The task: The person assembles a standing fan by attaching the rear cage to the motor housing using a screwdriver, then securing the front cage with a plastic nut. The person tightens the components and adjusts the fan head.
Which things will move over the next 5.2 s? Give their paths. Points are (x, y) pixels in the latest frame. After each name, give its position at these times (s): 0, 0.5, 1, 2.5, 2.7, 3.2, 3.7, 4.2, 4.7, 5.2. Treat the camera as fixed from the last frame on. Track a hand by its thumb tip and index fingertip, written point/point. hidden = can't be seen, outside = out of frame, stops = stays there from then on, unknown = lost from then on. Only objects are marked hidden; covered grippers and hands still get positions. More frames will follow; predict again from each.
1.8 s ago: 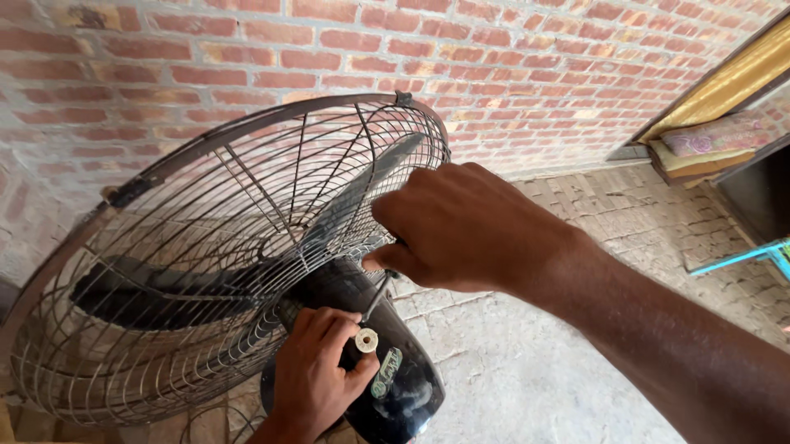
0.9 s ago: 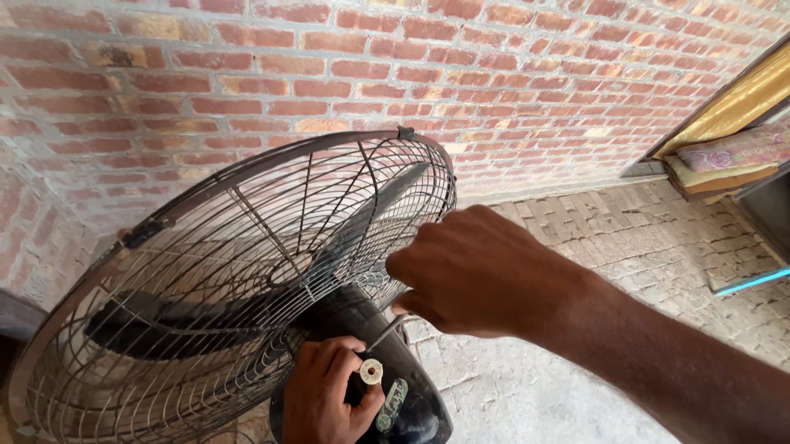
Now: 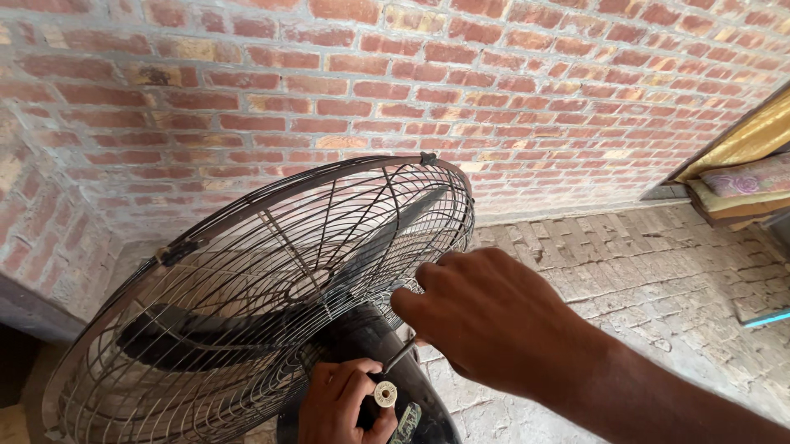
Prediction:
black pedestal fan: (328, 308) (330, 311) (306, 316) (322, 304) (320, 301) (332, 301) (305, 300) stops
black-handled screwdriver: (413, 342) (423, 352) (500, 328) (552, 443) outside outside outside outside outside outside
left hand: (384, 404)/(374, 388) (382, 404)/(370, 395) (361, 393)/(353, 404) (421, 415)/(392, 404) (426, 423)/(389, 411) (444, 432)/(407, 415) outside outside outside unknown
right hand: (411, 328)/(416, 310) (417, 337)/(431, 319) (489, 331)/(491, 319) outside/(516, 440) outside outside outside outside outside outside

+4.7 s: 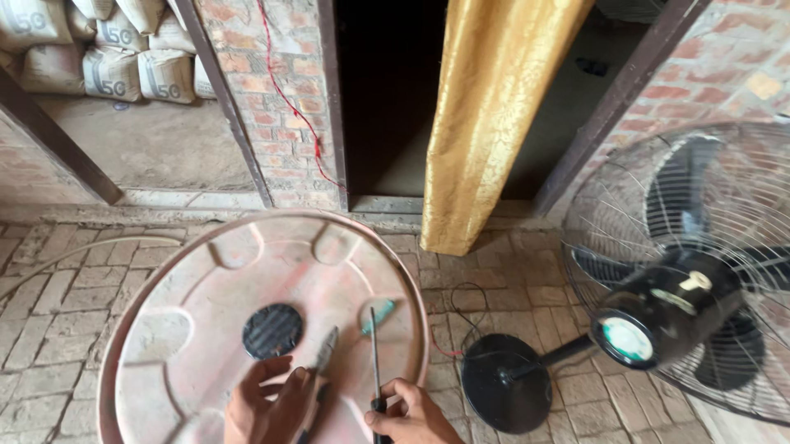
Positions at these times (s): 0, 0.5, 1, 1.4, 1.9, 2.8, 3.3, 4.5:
black pedestal fan: (704, 265) (704, 265) (704, 265) (713, 263) (728, 267) (638, 269) (626, 277) (682, 326)
black-handled screwdriver: (378, 395) (349, 367) (356, 344) stops
round black plastic cap: (273, 331) (273, 331) (273, 318) (350, 299) (485, 332) (569, 283) (614, 340) outside
left hand: (302, 373)/(288, 365) (284, 363)/(262, 298) (294, 342)/(252, 292) (357, 319)/(343, 282) (485, 342)/(476, 323) (570, 295)/(549, 265) (626, 370)/(590, 320) outside/(739, 398)
right hand: (366, 418)/(377, 407) (336, 388)/(360, 374) (352, 374)/(366, 374) (572, 319)/(614, 312) (600, 325)/(629, 303) (761, 411)/(762, 400) (768, 370)/(778, 349) outside

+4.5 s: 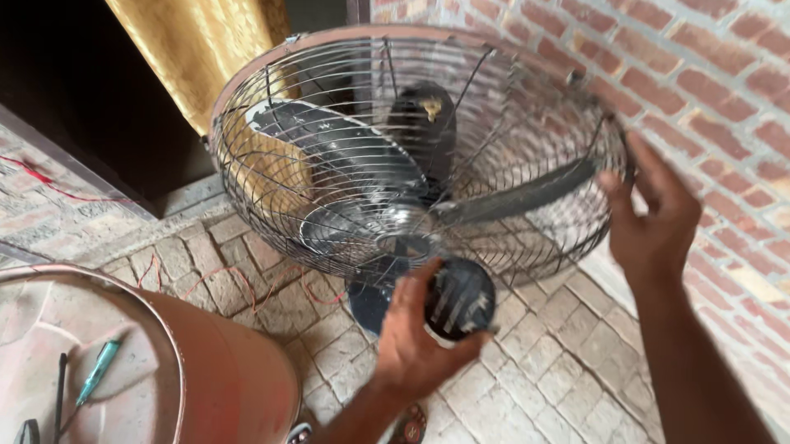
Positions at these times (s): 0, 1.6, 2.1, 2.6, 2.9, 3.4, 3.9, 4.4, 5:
black pedestal fan: (413, 203) (404, 227) stops
round black plastic cap: (458, 298) hidden (421, 310) (406, 363) (404, 361) (407, 352) (414, 344) (421, 347) (412, 332)
right hand: (609, 178)/(637, 141) (437, 298)/(448, 297) (441, 311)/(447, 308) (423, 363)/(423, 365) (427, 363)/(427, 364) (415, 354)/(413, 350) (418, 346)/(420, 342) (426, 347)/(429, 342) (403, 351)/(431, 318)

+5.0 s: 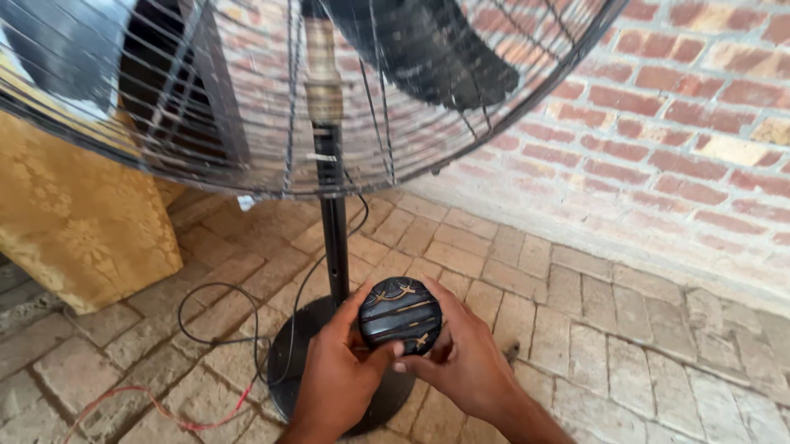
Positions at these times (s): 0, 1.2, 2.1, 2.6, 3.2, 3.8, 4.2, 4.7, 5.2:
round black plastic cap: (400, 318) outside outside outside outside outside outside outside outside
right hand: (396, 369)/(426, 272) outside outside outside outside outside outside outside outside

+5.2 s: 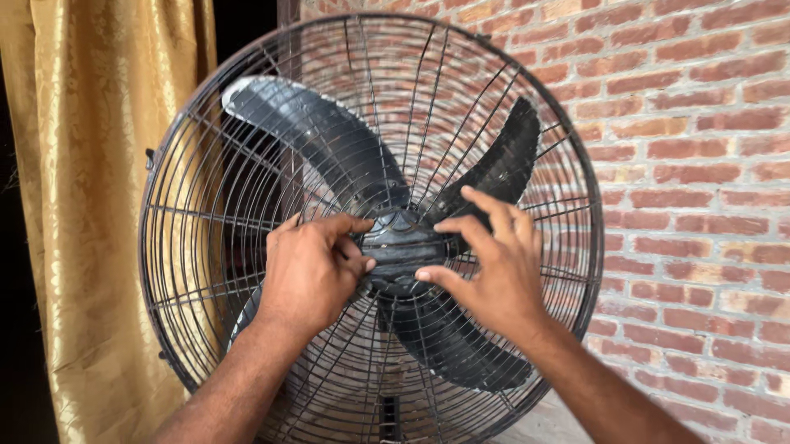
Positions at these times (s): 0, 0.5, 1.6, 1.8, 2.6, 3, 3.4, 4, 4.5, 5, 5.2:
black pedestal fan: (393, 224) (393, 224) (393, 224) (410, 202) (442, 104) (481, 44) (481, 44) (481, 44) (470, 41) (444, 64) (431, 112)
round black plastic cap: (402, 252) (408, 252) hidden hidden (556, 30) (598, 10) (598, 10) (598, 10) (553, 90) (534, 102) (522, 147)
left hand: (368, 259)/(368, 227) (372, 259)/(376, 223) outside outside outside outside outside outside outside/(263, 23) outside/(264, 58) (388, 14)/(232, 66)
right hand: (417, 280)/(444, 232) (426, 284)/(453, 234) (510, 223)/(535, 193) (492, 91)/(564, 107) (614, 207)/(585, 192) (639, 334)/(625, 331) outside/(716, 152) outside outside (601, 23)/(628, 28) (528, 30)/(564, 39)

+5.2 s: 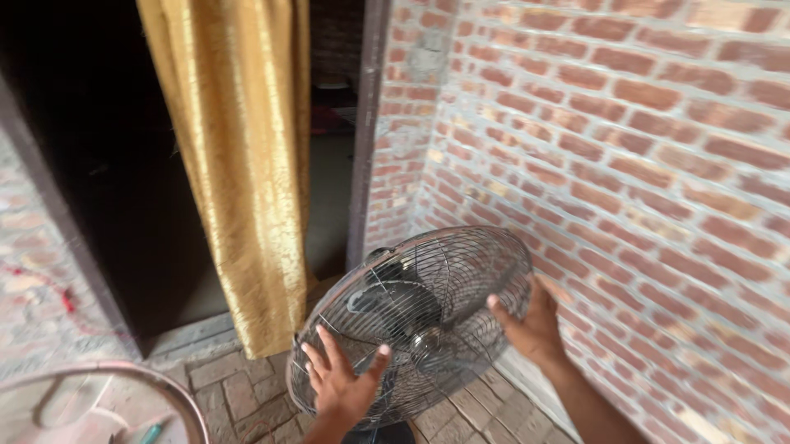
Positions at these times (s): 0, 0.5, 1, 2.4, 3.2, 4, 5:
black pedestal fan: (417, 335) (414, 320) (405, 324) (386, 316) (381, 293) (375, 292) (386, 295)
round black plastic cap: (459, 366) (423, 361) (406, 359) hidden hidden hidden hidden
left hand: (387, 351)/(319, 331) (340, 312)/(279, 305) (324, 300)/(280, 304) (418, 321)/(350, 273) (358, 294)/(331, 240) (343, 274)/(325, 230) (377, 298)/(331, 270)
right hand: (490, 301)/(535, 274) (493, 245)/(505, 237) (489, 273)/(512, 259) (391, 362)/(386, 339) (468, 360)/(476, 359) (457, 344)/(475, 312) (410, 331)/(422, 310)

